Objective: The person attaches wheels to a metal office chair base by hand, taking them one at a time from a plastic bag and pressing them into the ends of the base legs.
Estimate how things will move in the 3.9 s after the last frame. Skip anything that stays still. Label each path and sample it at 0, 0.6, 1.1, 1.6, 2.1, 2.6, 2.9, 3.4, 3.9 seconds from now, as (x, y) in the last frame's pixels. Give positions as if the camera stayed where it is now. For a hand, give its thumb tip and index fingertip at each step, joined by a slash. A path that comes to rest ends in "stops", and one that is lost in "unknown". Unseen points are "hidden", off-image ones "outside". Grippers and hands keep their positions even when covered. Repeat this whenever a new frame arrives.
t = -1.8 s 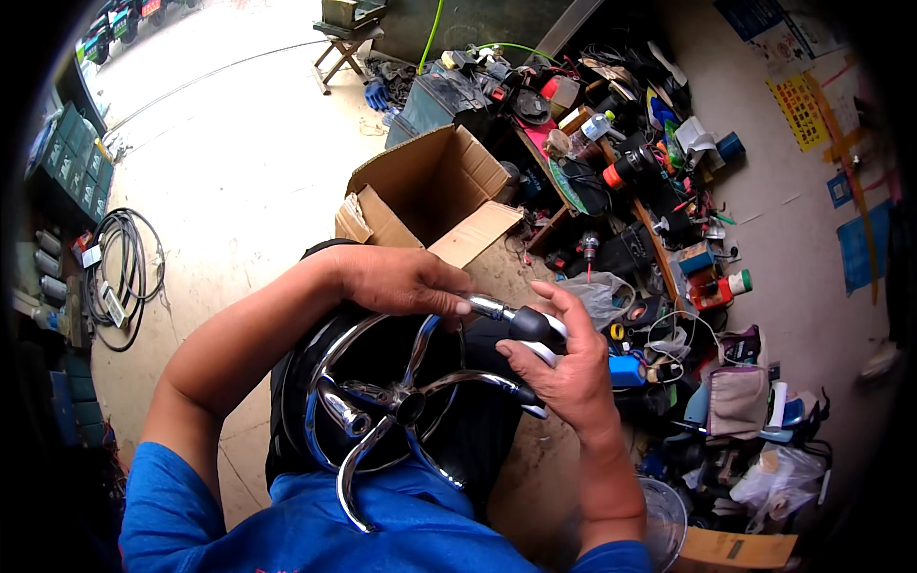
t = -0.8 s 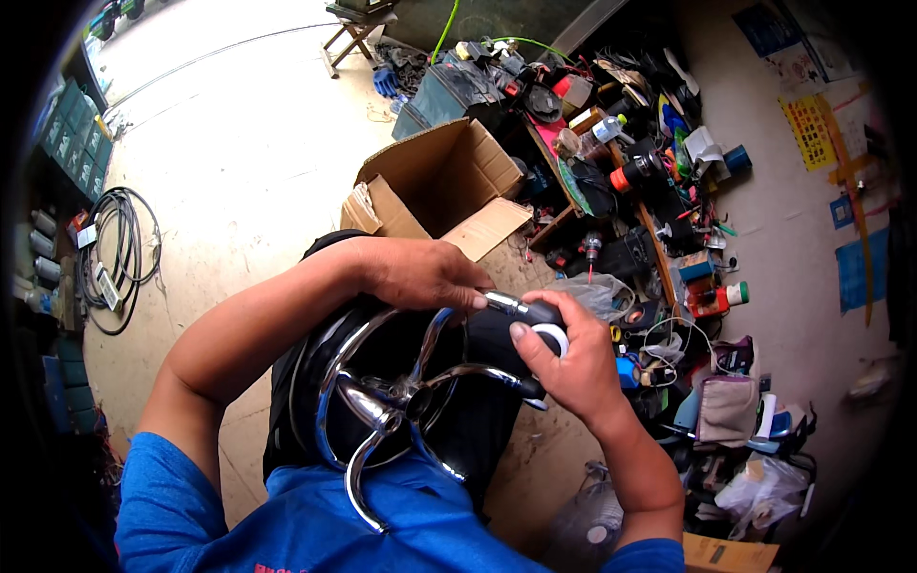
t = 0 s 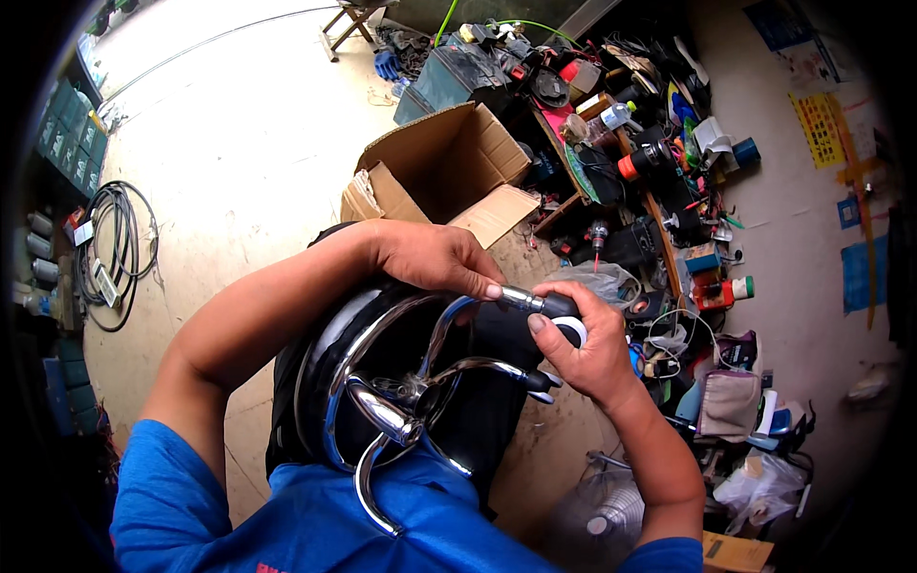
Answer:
black and white caster wheel: (560, 317) (557, 318) (557, 316) (554, 314) (550, 315) (547, 316) (557, 311) (525, 308) (521, 270)
left hand: (503, 298)/(494, 316) (503, 297)/(492, 316) (500, 301)/(500, 312) (499, 299)/(498, 311) (501, 296)/(487, 315) (493, 294)/(491, 307) (487, 284)/(493, 286) (402, 200)/(442, 215) (307, 410)/(293, 332)
right hand: (532, 321)/(541, 293) (527, 322)/(540, 291) (525, 321)/(534, 287) (524, 325)/(533, 289) (523, 326)/(533, 289) (522, 329)/(538, 279) (569, 347)/(583, 287) (607, 372)/(596, 351) (517, 408)/(549, 371)

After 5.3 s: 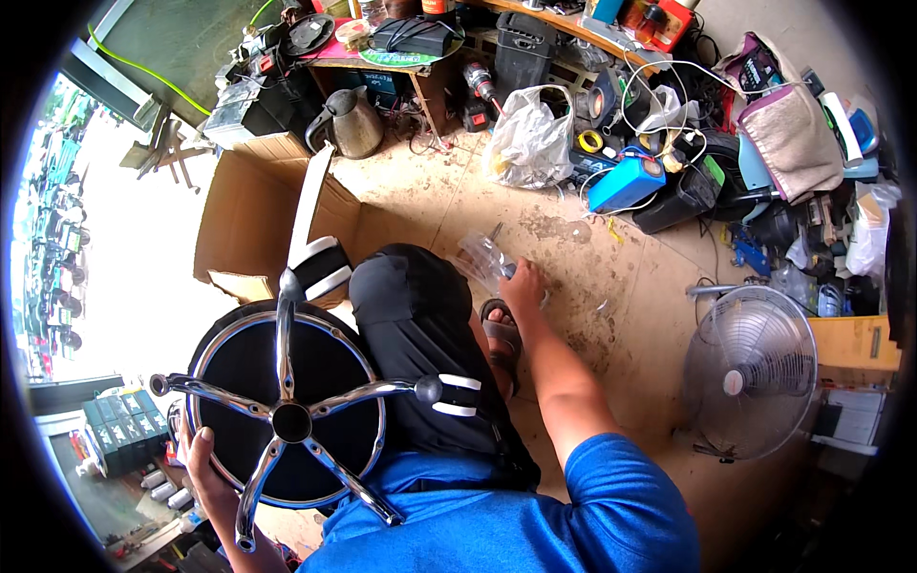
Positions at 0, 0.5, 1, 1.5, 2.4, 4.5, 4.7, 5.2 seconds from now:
black and white caster wheel: (318, 269) (318, 277) (321, 272) (333, 274) (331, 267) (312, 292) (346, 267) (331, 279)
black and white caster wheel: hidden hidden hidden hidden (534, 296) (561, 310) (567, 311) (582, 285)
black and white caster wheel: hidden hidden hidden hidden (566, 292) hidden hidden (521, 334)
clear plastic bag: (487, 262) (508, 273) (506, 284) (485, 307) (563, 337) hidden (499, 359) (499, 359)
left hand: (199, 434)/(195, 397) (209, 436)/(196, 399) (197, 437)/(197, 396) (200, 436)/(204, 389) (201, 435)/(203, 389) (220, 434)/(197, 369) (217, 437)/(199, 376) (205, 420)/(196, 358)
right hand: (506, 278)/(521, 263) (523, 299)/(531, 298) (536, 301)/(537, 285) (543, 280)/(543, 266) (613, 330)/(624, 323) (566, 299)/(563, 296) (565, 303)/(564, 293) (575, 282)/(576, 258)

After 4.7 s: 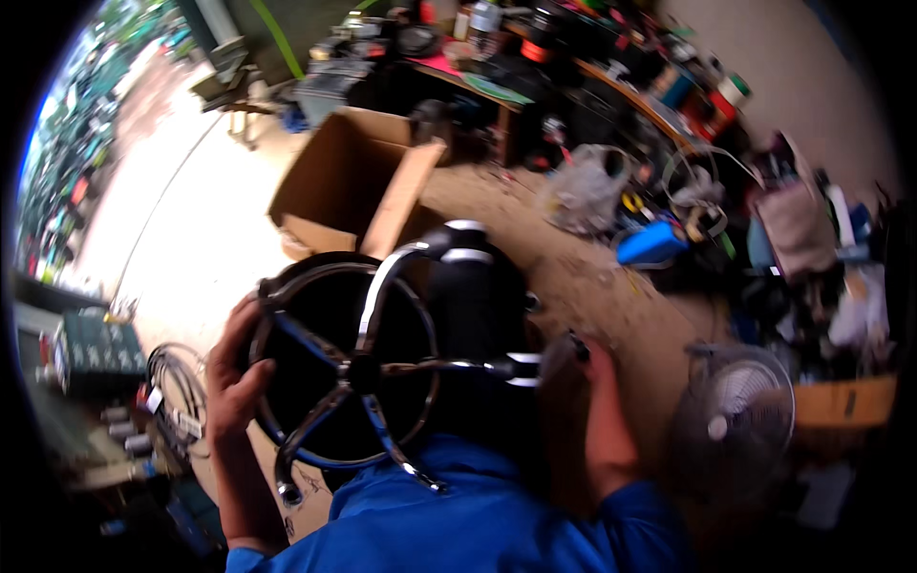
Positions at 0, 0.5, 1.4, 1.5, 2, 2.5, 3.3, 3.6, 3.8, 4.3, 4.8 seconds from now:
stool with chrome five-leg base: (361, 374) (363, 379) (350, 390) (348, 391) (324, 393) (335, 387) (327, 387) stops
black and white caster wheel: (576, 348) (614, 310) (344, 297) (335, 301) (314, 294) (312, 296) (314, 287) (307, 293) (306, 284) (313, 285) (315, 282)
left hand: (265, 376)/(261, 309) (271, 350)/(274, 286) (305, 329)/(308, 305) (305, 327)/(309, 303) (276, 319)/(297, 274) (287, 305)/(313, 288) (287, 304)/(314, 291) stops
right hand: (576, 340)/(576, 332) (611, 305)/(611, 289) (328, 331)/(318, 261) (321, 332)/(310, 265) (307, 322)/(282, 261) (312, 331)/(274, 260) (310, 312)/(280, 260) (303, 315)/(277, 266) (303, 307)/(279, 263) (305, 310)/(283, 262) (310, 308)/(284, 254)

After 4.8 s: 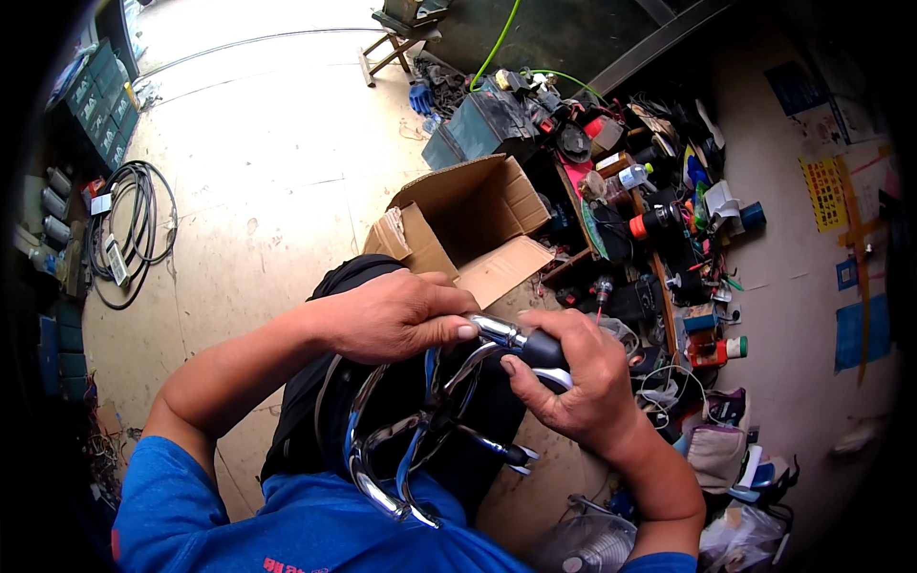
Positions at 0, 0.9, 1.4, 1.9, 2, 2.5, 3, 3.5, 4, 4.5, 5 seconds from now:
stool with chrome five-leg base: (440, 415) (443, 408) (444, 402) (444, 406) (442, 407) (441, 401) (447, 383) (445, 349) (475, 383) (466, 372) (466, 367)
black and white caster wheel: hidden hidden hidden hidden hidden hidden hidden (572, 215) (566, 269) stops
black and white caster wheel: (545, 358) (547, 356) (547, 348) (556, 347) (553, 350) (557, 345) (553, 334) (558, 336) (563, 466) (547, 473) (553, 470)
left hand: (475, 331)/(468, 330) (479, 332)/(466, 331) (480, 327)/(467, 325) (479, 331)/(464, 327) (479, 330)/(464, 325) (482, 329)/(468, 326) (477, 327)/(467, 322) (454, 354)/(442, 315) (472, 481)/(457, 441) (474, 479)/(444, 441) (474, 473)/(445, 436)
right hand: (506, 363)/(533, 316) (508, 358)/(535, 322) (509, 352)/(537, 317) (511, 351)/(543, 319) (510, 349)/(542, 325) (514, 345)/(547, 321) (509, 340)/(541, 306) (501, 358)/(535, 306) (515, 487)/(545, 436) (500, 492)/(527, 440) (496, 492)/(530, 438)

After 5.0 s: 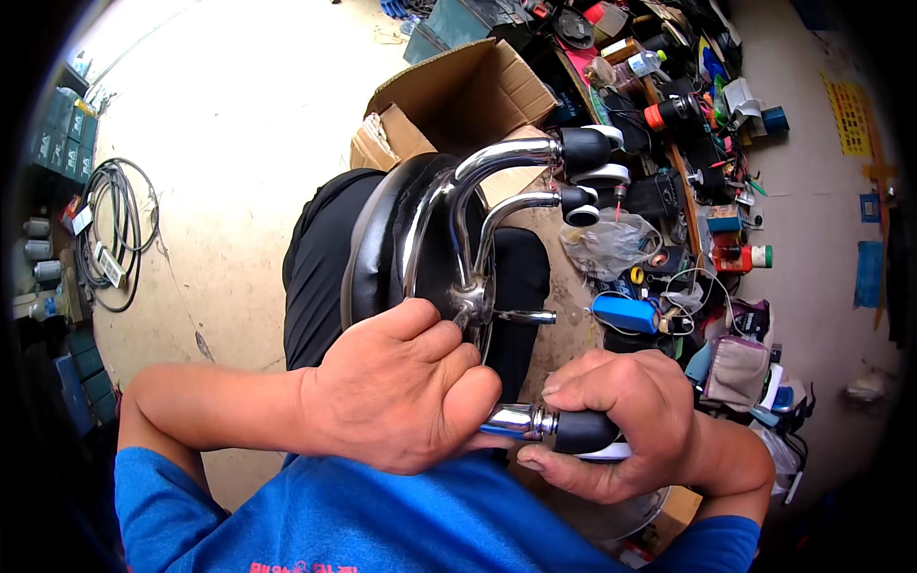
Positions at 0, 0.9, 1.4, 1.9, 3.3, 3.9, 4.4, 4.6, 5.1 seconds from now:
stool with chrome five-leg base: (471, 301) (490, 316) (491, 317) (488, 314) (489, 315) (480, 332) (406, 292) (397, 281) (411, 297)
black and white caster wheel: (590, 153) (622, 164) (624, 170) (620, 164) (643, 208) (654, 280) (552, 338) (541, 338) (538, 379)
black and white caster wheel: (587, 434) (607, 406) (608, 416) (605, 408) (498, 115) (547, 121) (534, 141) (531, 142) (542, 203)
left hand: (494, 430)/(455, 389) (520, 430)/(492, 379) (523, 431)/(485, 388) (520, 420)/(478, 381) (452, 174)/(454, 158) (323, 287)/(329, 206) (360, 196)/(359, 154) (373, 168)/(375, 134) (411, 161)/(412, 143)
right hand: (521, 459)/(558, 397) (561, 452)/(587, 370) (552, 445)/(590, 379) (539, 432)/(582, 375) (660, 337)/(652, 281) (596, 436)/(619, 403) (595, 407)/(575, 391) (553, 338)/(553, 333) (502, 299)/(508, 288)

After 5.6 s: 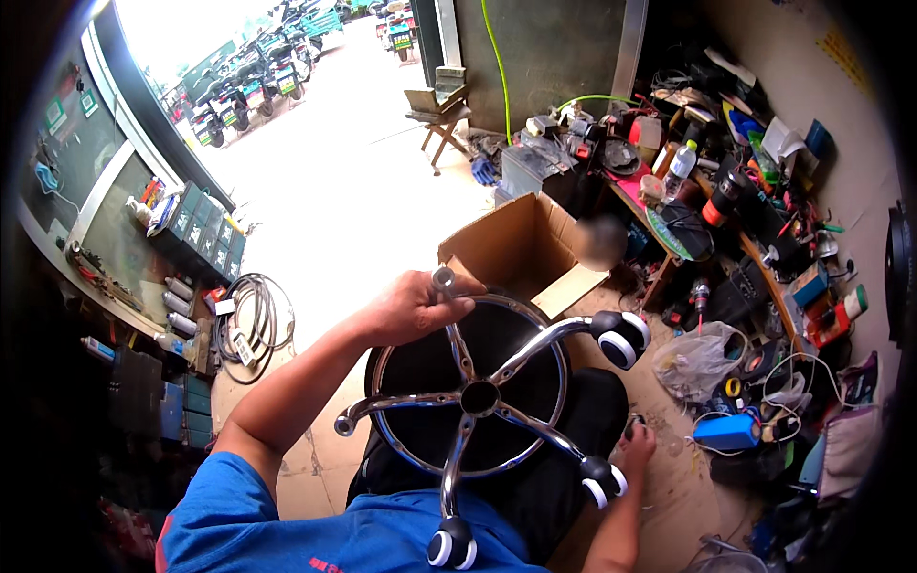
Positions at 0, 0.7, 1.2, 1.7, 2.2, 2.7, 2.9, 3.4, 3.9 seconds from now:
stool with chrome five-leg base: (479, 397) (447, 424) (427, 427) (409, 431) (417, 428) (417, 420) stops
black and white caster wheel: (602, 481) (556, 468) hidden hidden hidden hidden hidden hidden hidden
black and white caster wheel: (619, 338) (591, 348) (560, 359) (537, 361) (533, 349) (532, 341) (532, 342) (522, 334) (524, 334)
black and white caster wheel: (635, 425) (552, 411) (490, 422) (484, 422) (484, 434) (486, 419) (482, 430) (490, 406) (493, 417)
left hand: (473, 303)/(482, 291) (428, 369)/(434, 327) (417, 391)/(431, 343) (408, 406)/(434, 365) (425, 406)/(448, 370) (428, 401)/(439, 375) (434, 401)/(435, 377) (426, 393)/(434, 378) (431, 394)/(438, 378)
right hand: (641, 424)/(640, 424) (563, 429)/(542, 348) (457, 471)/(481, 352) (434, 452)/(462, 370) (439, 454)/(469, 369) (453, 430)/(463, 373) (458, 430)/(456, 379) (456, 427)/(468, 361) (453, 436)/(491, 370)

